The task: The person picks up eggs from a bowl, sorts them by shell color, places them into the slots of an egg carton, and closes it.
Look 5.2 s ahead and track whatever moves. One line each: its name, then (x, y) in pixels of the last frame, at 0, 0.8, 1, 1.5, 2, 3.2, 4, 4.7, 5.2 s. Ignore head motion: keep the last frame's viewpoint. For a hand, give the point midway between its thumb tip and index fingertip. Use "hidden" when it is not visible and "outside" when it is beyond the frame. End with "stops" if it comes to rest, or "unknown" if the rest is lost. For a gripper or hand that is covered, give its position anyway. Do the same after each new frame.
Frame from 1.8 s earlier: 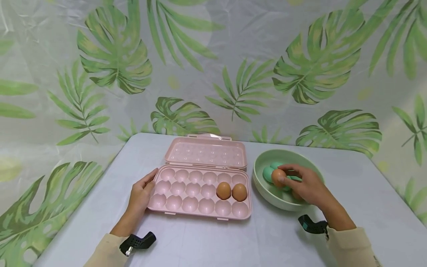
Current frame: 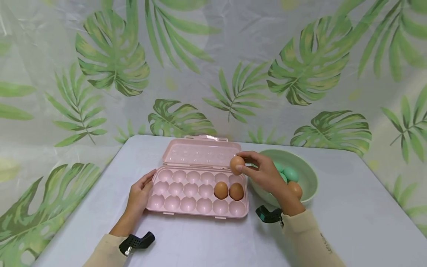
brown egg: (237, 165) (218, 167) (215, 168) (211, 172) (208, 176) (207, 182) (207, 185) (206, 188) (206, 189)
right hand: (240, 160) (220, 163) (217, 163) (213, 167) (210, 171) (208, 179) stops

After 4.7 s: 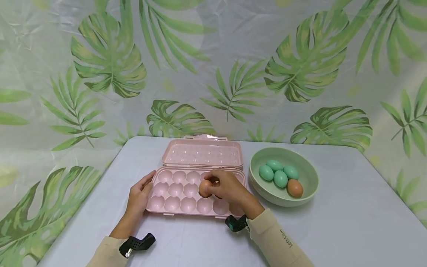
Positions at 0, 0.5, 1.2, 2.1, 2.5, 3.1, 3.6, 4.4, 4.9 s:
right hand: (207, 182) (208, 179) (215, 171) (235, 162) (245, 160) (259, 161) (272, 164) (283, 170) (284, 173)

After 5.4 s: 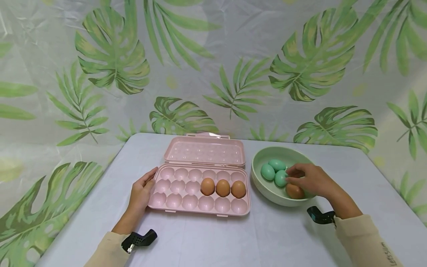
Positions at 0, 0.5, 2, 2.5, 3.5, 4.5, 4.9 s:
brown egg: (294, 191) (293, 191) (289, 192) (287, 191) (277, 179) (260, 170) (249, 168)
right hand: (286, 176) (287, 182) (284, 193) (282, 189) (274, 174) (259, 164) (248, 163)

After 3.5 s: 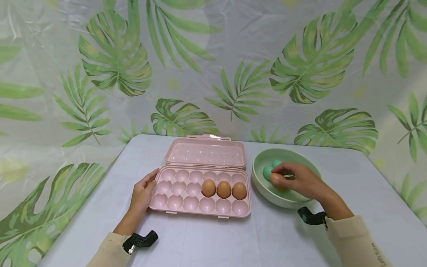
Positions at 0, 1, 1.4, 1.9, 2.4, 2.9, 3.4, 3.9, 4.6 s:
brown egg: (278, 180) (260, 171) (250, 170) (237, 169) (225, 165) (214, 164) (205, 164) (200, 171) (197, 175)
right hand: (274, 176) (259, 166) (249, 165) (237, 164) (226, 159) (215, 159) (207, 158) (200, 165) (198, 169)

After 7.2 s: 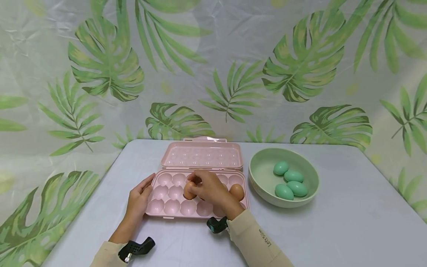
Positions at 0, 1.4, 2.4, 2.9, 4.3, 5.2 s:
right hand: (192, 182) (201, 170) (242, 169) (264, 169) (284, 176) (279, 183)

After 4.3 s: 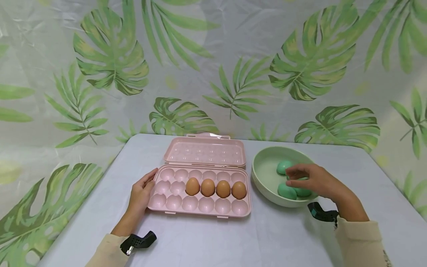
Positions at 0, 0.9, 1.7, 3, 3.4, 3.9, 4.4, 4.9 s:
green egg: (287, 191) (284, 191) (281, 190) (283, 192) (282, 191) (280, 186) (279, 182) (277, 179)
right hand: (288, 176) (283, 183) (278, 188) (279, 192) (277, 189) (276, 183) (275, 180) (273, 176)

